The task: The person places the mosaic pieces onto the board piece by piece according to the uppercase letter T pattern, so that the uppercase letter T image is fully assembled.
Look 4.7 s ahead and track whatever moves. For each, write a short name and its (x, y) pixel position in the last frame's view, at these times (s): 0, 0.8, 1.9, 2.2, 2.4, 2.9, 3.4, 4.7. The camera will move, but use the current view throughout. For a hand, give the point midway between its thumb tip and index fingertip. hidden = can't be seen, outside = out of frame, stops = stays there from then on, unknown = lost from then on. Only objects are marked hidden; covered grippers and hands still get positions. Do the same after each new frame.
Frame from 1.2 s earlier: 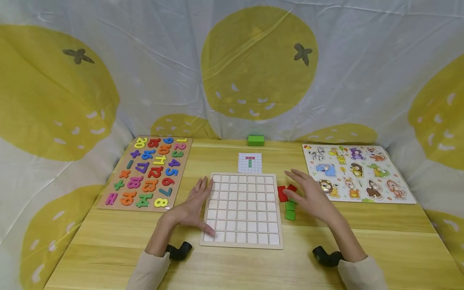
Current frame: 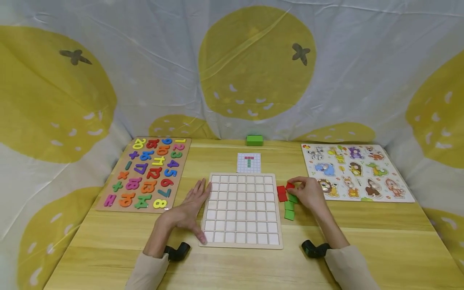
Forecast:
red square tile: (290, 186) (290, 184) (252, 187) stops
right hand: (284, 187) (286, 186) (247, 188) (246, 188) (245, 187) (276, 186) (278, 188) (282, 186)

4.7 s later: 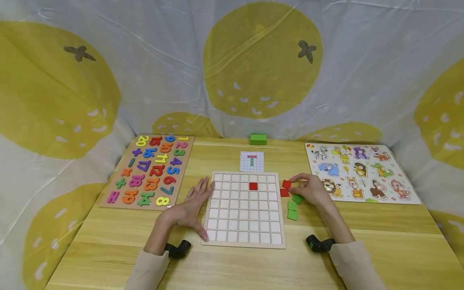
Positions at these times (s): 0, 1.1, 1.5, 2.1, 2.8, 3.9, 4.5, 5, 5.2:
red square tile: (286, 184) (256, 183) (245, 185) stops
red square tile: (284, 193) (284, 193) (284, 193) (284, 193) (284, 193) (285, 192) (286, 191) (257, 184) (242, 185)
right hand: (285, 186) (254, 184) (242, 186) (241, 187) (239, 187) (281, 194) (284, 192) (254, 185) (239, 187)

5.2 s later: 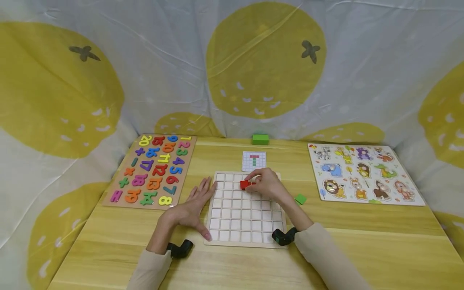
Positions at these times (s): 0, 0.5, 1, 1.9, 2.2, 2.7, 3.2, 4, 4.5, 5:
green square tile: (301, 199) (301, 199) (301, 199) (301, 199) (301, 199) (300, 198) (299, 197) (279, 192) (248, 194) (247, 194)
right hand: (242, 187) (235, 188) (234, 187) (269, 188) (292, 198) (296, 199) (297, 198) (276, 193) (246, 195) (244, 196)

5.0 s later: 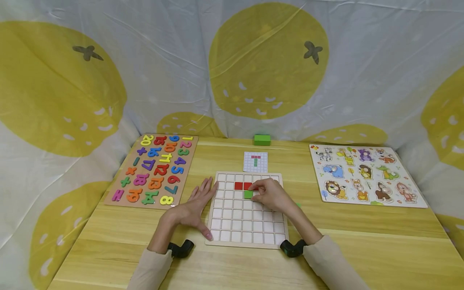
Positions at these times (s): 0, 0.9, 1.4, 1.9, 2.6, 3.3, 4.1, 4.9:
green square tile: (296, 207) (296, 207) (296, 207) (296, 205) (296, 203) (267, 199) (247, 204) (248, 204)
right hand: (245, 196) (246, 196) (280, 199) (290, 205) (292, 204) (264, 201) (243, 207) (245, 202)

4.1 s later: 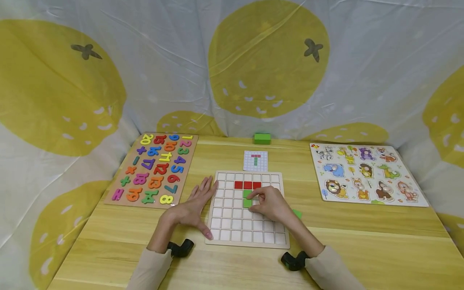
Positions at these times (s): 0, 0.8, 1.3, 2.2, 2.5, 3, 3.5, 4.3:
green square tile: (297, 213) (297, 213) (297, 213) (296, 214) (282, 208) (249, 214) stops
right hand: (243, 207) (245, 202) (288, 209) (293, 215) (279, 210) (246, 217) (243, 217) (242, 217)

